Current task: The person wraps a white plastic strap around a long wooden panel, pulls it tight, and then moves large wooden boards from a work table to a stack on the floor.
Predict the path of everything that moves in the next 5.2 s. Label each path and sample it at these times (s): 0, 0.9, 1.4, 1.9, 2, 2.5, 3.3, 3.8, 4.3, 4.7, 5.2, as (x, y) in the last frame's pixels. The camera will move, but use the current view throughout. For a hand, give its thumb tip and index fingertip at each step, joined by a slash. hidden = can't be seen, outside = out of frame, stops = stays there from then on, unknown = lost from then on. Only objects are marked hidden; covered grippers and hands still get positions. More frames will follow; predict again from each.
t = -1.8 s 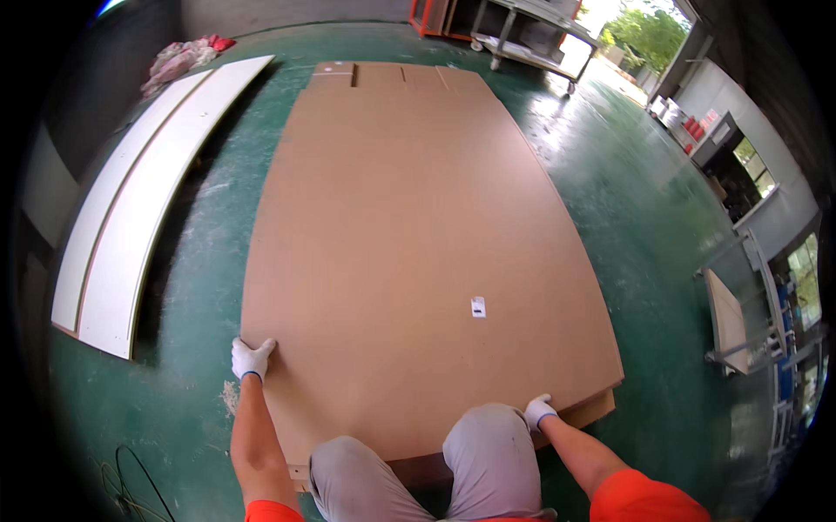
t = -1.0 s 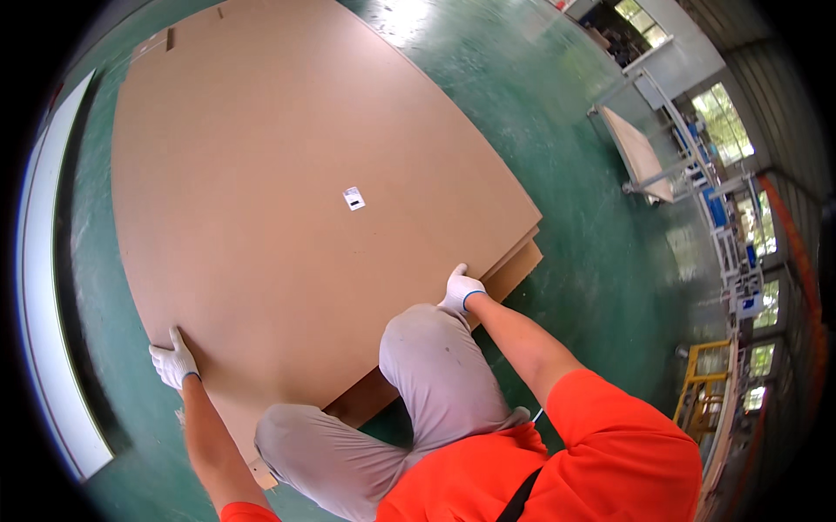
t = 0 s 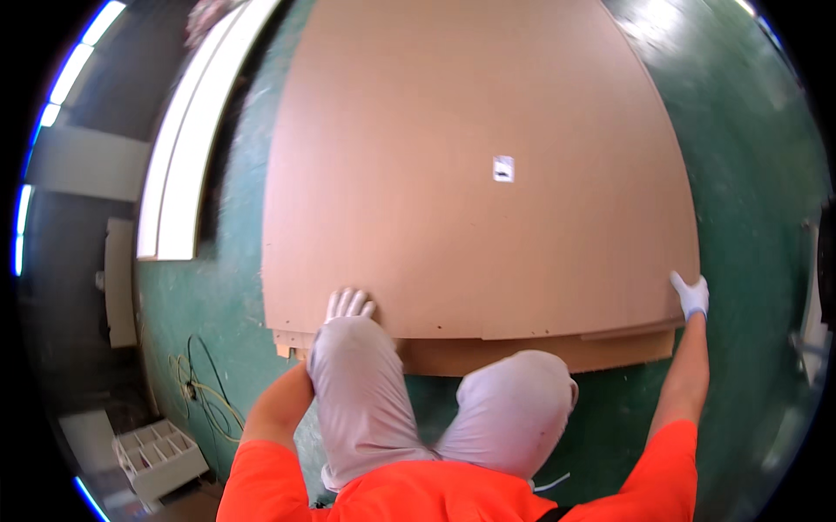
brown wooden panel with white label: (575, 117) (561, 88) (547, 39) stops
plain brown wooden panel: (372, 117) (366, 111) (350, 78) stops
left hand: (375, 330)/(369, 305) (378, 325)/(386, 304) (330, 268)/(329, 256) (311, 500)/(312, 491) (318, 504)/(324, 495) (277, 506)/(281, 489) unknown
right hand: (672, 276)/(691, 273) (650, 301)/(675, 298) (553, 403)/(556, 396) (616, 521)/(622, 516) (643, 519)/outside (678, 497)/(677, 490) (705, 393)/(709, 375) (719, 418)/(718, 406) unknown

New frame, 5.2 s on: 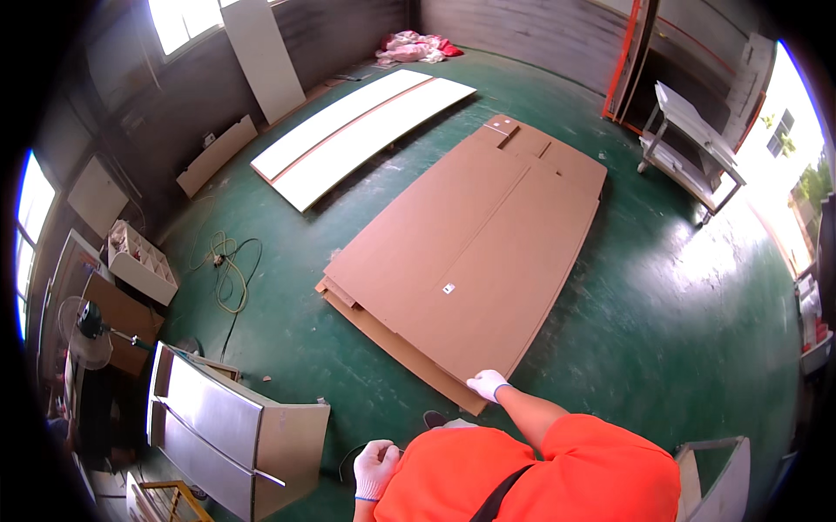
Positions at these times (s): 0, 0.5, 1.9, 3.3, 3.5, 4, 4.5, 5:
left hand: (393, 449)/(390, 447) (399, 497)/(393, 493) outside outside outside outside outside outside
right hand: (468, 382)/(476, 386) (476, 411)/(486, 404) (379, 516)/(380, 513) outside outside outside/(285, 513) outside outside

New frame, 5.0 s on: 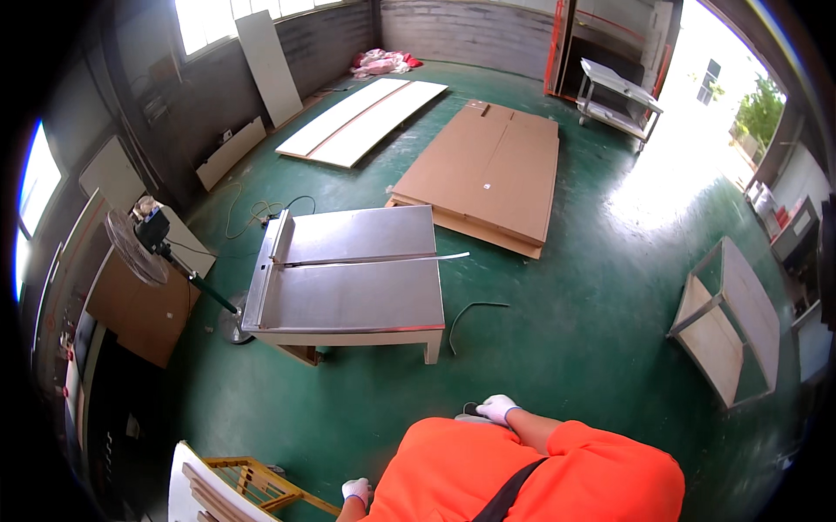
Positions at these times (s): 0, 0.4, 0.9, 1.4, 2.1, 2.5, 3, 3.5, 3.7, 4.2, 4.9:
steel-topped strapping machine: (350, 271) (350, 271) (350, 271) (350, 271) (366, 272) (371, 273) (390, 281) (453, 292) (484, 297) (541, 306) (600, 317)
white plastic strap: (372, 260) (372, 260) (372, 260) (366, 267) (428, 275) (423, 280) (444, 307) (503, 317) (526, 319) (572, 333) (625, 348)
left hand: (369, 477)/(369, 477) (393, 450)/(393, 450) (418, 418)/(416, 422) (440, 316)/(418, 308) (451, 327)/(415, 325) (400, 349)/(403, 381) (412, 372)/(423, 393) (485, 398)/(491, 413) (509, 406)/(515, 419) (549, 423)/(548, 437) (604, 426)/(601, 440)
right hand: (481, 410)/(487, 413) (511, 410)/(520, 410) (489, 337)/(492, 334) (442, 275)/(447, 273) (543, 274)/(552, 278) (428, 228)/(435, 227) (451, 245)/(464, 242) (515, 262)/(525, 261) (536, 270)/(545, 269) (580, 287)/(587, 286) (624, 300)/(629, 299)

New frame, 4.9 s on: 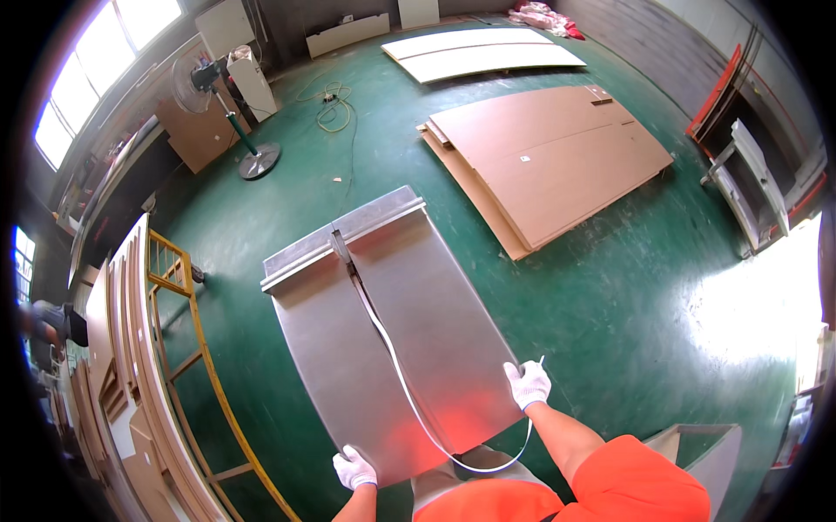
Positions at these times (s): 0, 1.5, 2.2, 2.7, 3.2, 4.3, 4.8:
steel-topped strapping machine: (389, 333) (410, 370) stops
white plastic strap: (411, 402) (470, 476) (465, 469) (484, 487) (462, 477) hidden hidden
left hand: (347, 447)/(342, 455) (491, 470)/(514, 481) (485, 508)/(486, 509) (501, 517)/(506, 518) (494, 513)/(495, 513) (564, 405)/(558, 410) (614, 343)/(611, 346)
right hand: (508, 366)/(522, 372) (581, 495)/(576, 494) (628, 464)/(628, 464) stops

